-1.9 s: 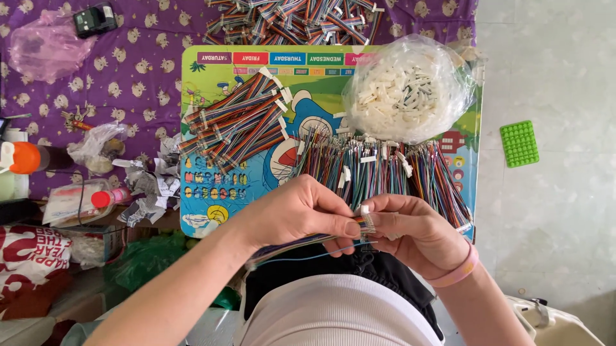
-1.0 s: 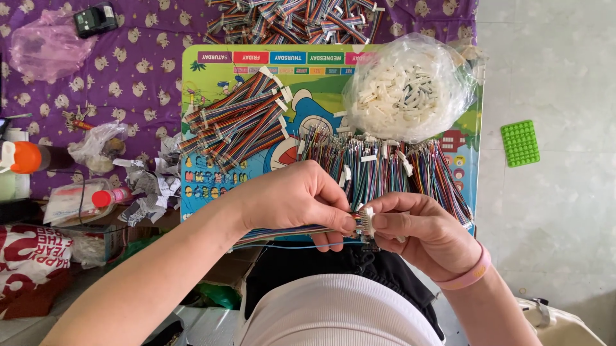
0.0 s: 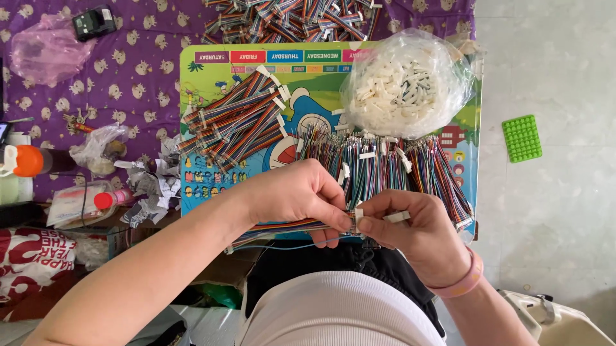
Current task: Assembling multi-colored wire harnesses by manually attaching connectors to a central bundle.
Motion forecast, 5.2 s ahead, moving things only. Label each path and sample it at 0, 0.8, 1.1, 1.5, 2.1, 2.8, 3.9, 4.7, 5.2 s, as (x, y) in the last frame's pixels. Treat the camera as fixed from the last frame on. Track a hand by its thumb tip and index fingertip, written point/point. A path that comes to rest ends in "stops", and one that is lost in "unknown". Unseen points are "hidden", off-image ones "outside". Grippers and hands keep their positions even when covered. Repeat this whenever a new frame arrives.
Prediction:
multicolored wire harness: (291, 227) (296, 229) (340, 204) (341, 206) (345, 198) (268, 191) (313, 175) (325, 180) (312, 182)
white plastic connector: (359, 219) (359, 211) (359, 206) (356, 206) (361, 199) (370, 196) (375, 188) (376, 189) (369, 192)
left hand: (353, 230)/(337, 233) (352, 216)/(334, 235) (344, 212)/(327, 224) (343, 213)/(331, 234) (343, 201)/(336, 211) (348, 208)/(356, 199) (340, 200)/(327, 205) (354, 195)/(348, 202) (349, 190)/(344, 201)
right hand: (359, 224)/(359, 222) (359, 217)/(362, 213) (361, 211)/(364, 207) (355, 211)/(354, 208) (358, 203)/(358, 200) (375, 198)/(375, 200) (379, 189)/(376, 187) (382, 195)/(378, 187) (373, 197)/(373, 190)

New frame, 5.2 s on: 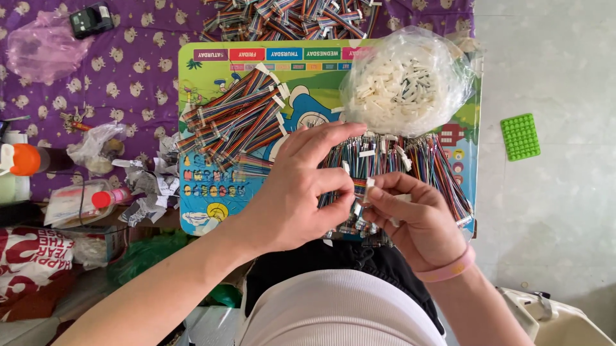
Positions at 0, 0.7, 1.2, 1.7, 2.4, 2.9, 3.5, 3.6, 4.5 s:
multicolored wire harness: (313, 179) (316, 178) (255, 123) (260, 137) stops
multicolored wire harness: hidden hidden hidden hidden (422, 187) (422, 186) (392, 168) (378, 172) (350, 226)
white plastic connector: (370, 189) (368, 189) (311, 144) (253, 99) stops
left hand: (350, 187)/(345, 198) (349, 189)/(341, 200) (255, 117)/(262, 119) (335, 161)/(324, 175) (425, 222)/(417, 235) (435, 221)/(427, 230) (408, 206)/(415, 197) (396, 181)/(405, 186) (394, 195)/(384, 208)
right hand: (374, 195)/(374, 188) (373, 194)/(371, 190) (453, 209)/(454, 221) (444, 230)/(451, 250) (443, 223)/(463, 251) (449, 229)/(462, 258) (396, 221)/(405, 241) (391, 229)/(392, 240) (400, 170)/(398, 190)

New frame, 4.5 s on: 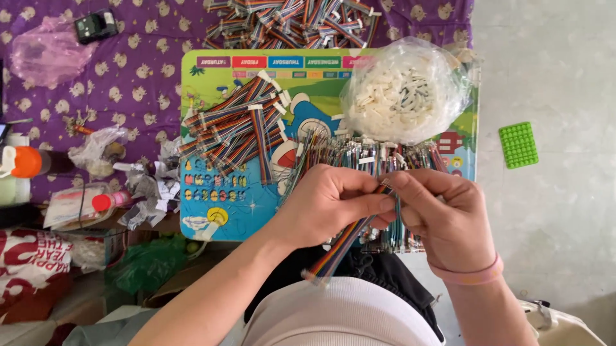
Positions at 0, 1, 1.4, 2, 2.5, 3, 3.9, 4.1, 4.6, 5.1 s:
multicolored wire harness: (348, 234) (346, 239) (337, 236) (328, 234) (306, 224) (319, 250) (302, 238) (301, 237) (299, 240) (293, 243)
white plastic connector: hidden hidden hidden hidden hidden (353, 217) (369, 233) (368, 231) (369, 233) (363, 234)
left hand: (392, 203)/(382, 216) (383, 215)/(382, 222) (381, 212)/(371, 226) (376, 209)/(372, 214) (349, 198)/(349, 204) (360, 247)/(359, 258) (355, 240)/(348, 251) (356, 240)/(345, 250) (354, 244)/(345, 253) (352, 244)/(341, 253)
right hand: (398, 179)/(397, 199) (399, 191)/(398, 212) (394, 190)/(368, 192) (387, 190)/(369, 195) (388, 197)/(376, 175) (359, 217)/(356, 221) (376, 236)/(362, 229) (377, 231)/(362, 224) (377, 235)/(364, 229) (372, 238)/(360, 228)

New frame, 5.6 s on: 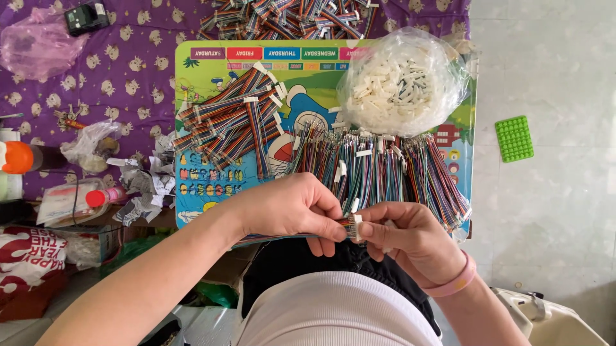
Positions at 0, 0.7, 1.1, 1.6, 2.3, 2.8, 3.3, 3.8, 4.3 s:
multicolored wire harness: (294, 236) (292, 242) (292, 240) (338, 231) (325, 227) (345, 224) (343, 214) (340, 222) (345, 220)
white plastic connector: (357, 227) (363, 230) (360, 221) (355, 228) (363, 220) (361, 221) (358, 212) stops
left hand: (347, 239)/(333, 245) (352, 246)/(349, 253) (354, 233)/(340, 244) (346, 235)/(330, 251) (348, 208)/(339, 224) (347, 218)/(329, 238) (344, 215)/(318, 225) (344, 213)/(334, 223) (340, 206)/(326, 222)
right hand: (364, 232)/(355, 224) (364, 233)/(360, 231) (361, 225)/(362, 222) (356, 232)/(354, 230) (367, 224)/(362, 218) (360, 225)/(362, 224) stops

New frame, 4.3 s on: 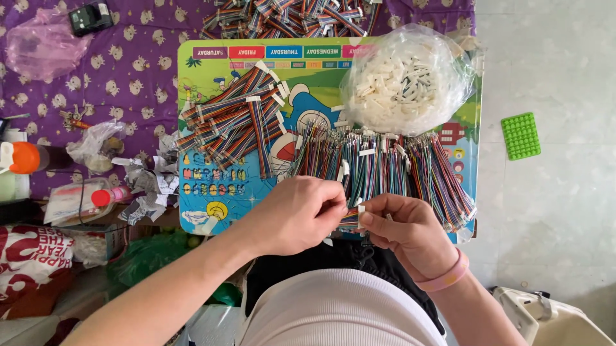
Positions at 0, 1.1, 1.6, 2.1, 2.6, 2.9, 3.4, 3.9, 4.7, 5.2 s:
multicolored wire harness: (346, 221) (238, 144) stops
multicolored wire harness: hidden (410, 190) (379, 164) (346, 157) (335, 208) (337, 219) (337, 218) (332, 219) (319, 235) (314, 240)
white plastic connector: (361, 216) (254, 111) stops
white plastic connector: hidden hidden hidden hidden hidden hidden hidden hidden (368, 195) (354, 207)
left hand: (342, 206)/(328, 223) (402, 211)/(415, 227) (383, 208)/(395, 206) (360, 162)/(371, 158) (363, 173)/(373, 164) (368, 192)/(378, 195) (373, 195)/(377, 198) (372, 194)/(371, 202) (358, 219)/(359, 232) (355, 230)/(357, 237)
right hand: (364, 221)/(365, 217) (432, 217)/(428, 224) (378, 219)/(384, 243) (362, 224)/(382, 247) (398, 179)/(381, 190) (377, 158)/(376, 186) (379, 165)/(378, 189) (382, 167)/(373, 192) (377, 196)/(369, 183) (361, 204)/(353, 198)

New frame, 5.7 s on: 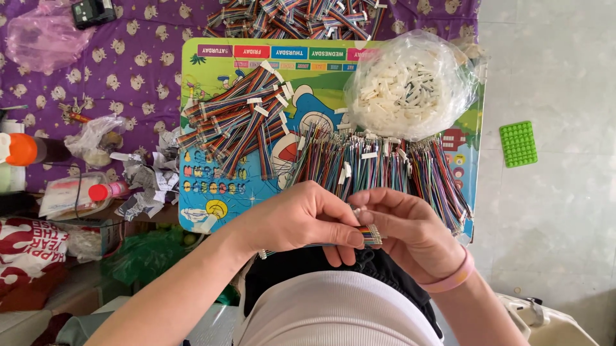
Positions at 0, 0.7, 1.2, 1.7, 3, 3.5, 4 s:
multicolored wire harness: (316, 243) (298, 236) (295, 234) (292, 236) (347, 217) (345, 207) (345, 220)
white plastic connector: (360, 211) (365, 225) (365, 226) (362, 224) (358, 215) (358, 210) (359, 217)
left hand: (364, 241)/(361, 252) (351, 233)/(344, 244) (351, 234)/(338, 246) (348, 238)/(332, 246) (350, 224)/(331, 240) (350, 212)/(330, 223) (344, 212)/(329, 223)
right hand: (368, 216)/(356, 201) (374, 225)/(360, 216) (375, 230)/(359, 217) (371, 227)/(364, 221) (359, 221)/(360, 219) (362, 211)/(362, 211) (362, 220)/(363, 219)

